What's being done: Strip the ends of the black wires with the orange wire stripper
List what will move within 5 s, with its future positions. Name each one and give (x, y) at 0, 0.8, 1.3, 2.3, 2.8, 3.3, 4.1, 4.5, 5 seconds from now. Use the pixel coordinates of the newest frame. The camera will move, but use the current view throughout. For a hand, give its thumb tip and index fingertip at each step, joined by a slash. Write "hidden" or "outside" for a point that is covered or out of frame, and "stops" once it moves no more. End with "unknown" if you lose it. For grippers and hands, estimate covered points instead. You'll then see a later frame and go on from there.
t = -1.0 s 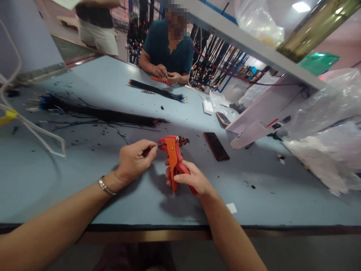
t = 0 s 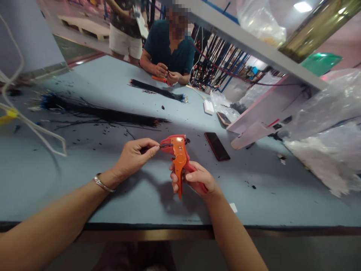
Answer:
orange wire stripper: (180, 160) (180, 160) (180, 160) (176, 160) (175, 160) (173, 159) (176, 158) (188, 152) (184, 154)
right hand: (187, 178)/(173, 169) (182, 179)/(176, 174) (179, 179)/(176, 174) (173, 179)/(173, 175) (171, 175)/(171, 172) (168, 175)/(169, 171) (169, 171)/(171, 168) (186, 163)/(182, 157) (178, 168)/(176, 160)

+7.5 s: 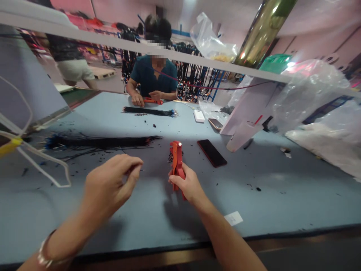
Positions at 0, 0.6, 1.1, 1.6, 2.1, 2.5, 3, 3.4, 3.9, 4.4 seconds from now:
orange wire stripper: (177, 163) (178, 164) (180, 163) (176, 167) (171, 170) (171, 170) (174, 166) (170, 169) (163, 171) (163, 170)
single black wire: hidden (132, 171) (159, 166) (147, 163) (146, 165) (147, 165) (148, 167) (147, 168) (139, 163) (139, 163)
left hand: (136, 177)/(140, 170) (133, 174)/(133, 174) (164, 165)/(162, 165) (153, 159)/(153, 163) (154, 160)/(154, 164) (154, 163)/(157, 163) (156, 165)/(156, 167) (160, 165)/(160, 168) (164, 170)/(163, 168) (165, 170)/(164, 170)
right hand: (171, 177)/(171, 172) (173, 177)/(172, 172) (174, 173)/(174, 168) (172, 178)/(170, 172) (168, 183)/(167, 176) (168, 184)/(168, 177) (171, 181)/(168, 172) (169, 186)/(167, 171) (172, 181)/(169, 165) (173, 181)/(170, 164)

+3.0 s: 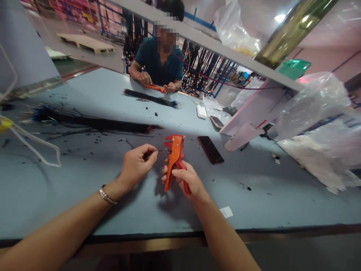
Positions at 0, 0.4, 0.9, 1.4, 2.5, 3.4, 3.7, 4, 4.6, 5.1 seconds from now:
orange wire stripper: (175, 157) (170, 159) (163, 161) (163, 160) (173, 156) (167, 157) (165, 156) (166, 157) stops
single black wire: (148, 154) (147, 156) (140, 149) (140, 150) (153, 152) (142, 148) (142, 147) (144, 147) (147, 147) (148, 146)
left hand: (157, 153)/(156, 156) (162, 155)/(161, 157) (166, 159)/(164, 157) (166, 159)/(165, 160) (163, 152)/(164, 156) (169, 152)/(167, 154) (167, 153)/(165, 154) (168, 156)/(166, 156) (169, 156)/(168, 155) (169, 153)/(168, 152)
right hand: (172, 171)/(168, 163) (168, 176)/(167, 161) (171, 172)/(171, 155) (172, 172)/(171, 155) (170, 172)/(167, 166) (172, 171)/(170, 154) (172, 171)/(171, 153) (173, 171)/(172, 153) (173, 170)/(171, 155) (172, 169)/(171, 161)

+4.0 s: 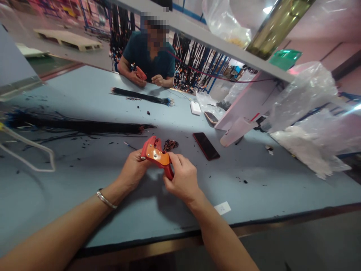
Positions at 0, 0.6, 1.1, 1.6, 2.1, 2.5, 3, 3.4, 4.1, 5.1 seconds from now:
orange wire stripper: (160, 157) (161, 156) (163, 155) (162, 155) (177, 153) (171, 158) (166, 164) (166, 164) (165, 164) (167, 162)
single black wire: (135, 149) (139, 149) (140, 148) (142, 148) (147, 155) (136, 150) (138, 151) stops
left hand: (162, 157)/(160, 157) (163, 156)/(162, 156) (164, 154)/(163, 152) (164, 153)/(164, 152) (158, 154)/(158, 155) (148, 149)/(147, 152) (149, 150)/(148, 154) stops
right hand: (169, 172)/(167, 153) (169, 171)/(166, 155) (168, 169)/(166, 161) (168, 168)/(167, 164) (176, 163)/(171, 157) (171, 171)/(163, 165) (168, 177)/(159, 172) (167, 179)/(160, 173) (165, 180)/(159, 174) (168, 180)/(162, 172)

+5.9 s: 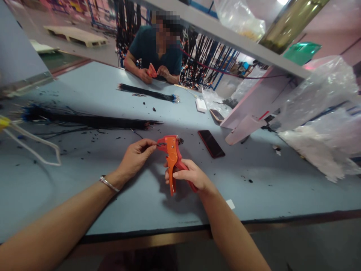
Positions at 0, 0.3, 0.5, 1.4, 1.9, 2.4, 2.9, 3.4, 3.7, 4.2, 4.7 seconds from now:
right hand: (173, 176)/(167, 167) (173, 175)/(168, 168) (171, 175)/(169, 169) (171, 181)/(171, 174) (174, 180)/(171, 172) (171, 176)/(171, 172) (172, 177)/(172, 174) (172, 176)/(173, 174) (172, 176)/(172, 174) stops

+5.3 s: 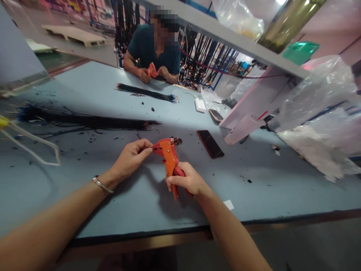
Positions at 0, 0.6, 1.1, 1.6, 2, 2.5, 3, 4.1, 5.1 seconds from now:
orange wire stripper: (170, 162) (170, 162) (170, 162) (170, 162) (170, 163) (168, 164) (168, 163) (177, 158) (166, 175)
single black wire: (144, 148) (144, 146) (145, 147) (145, 147) (144, 147) (144, 146) (145, 147) (144, 140) (155, 160)
left hand: (154, 149)/(151, 153) (155, 148)/(151, 153) (154, 148)/(151, 152) (154, 149)/(151, 152) (153, 148)/(151, 152) (153, 147)/(151, 151) (153, 148)/(150, 152) (147, 142)/(145, 145) (160, 161)/(162, 162)
right hand: (166, 181)/(170, 178) (164, 178)/(168, 180) (163, 176)/(166, 178) (163, 180)/(165, 178) (163, 180)/(165, 177) (160, 181)/(164, 181) (161, 179)/(164, 177) (171, 170)/(174, 166) (172, 160)/(170, 163)

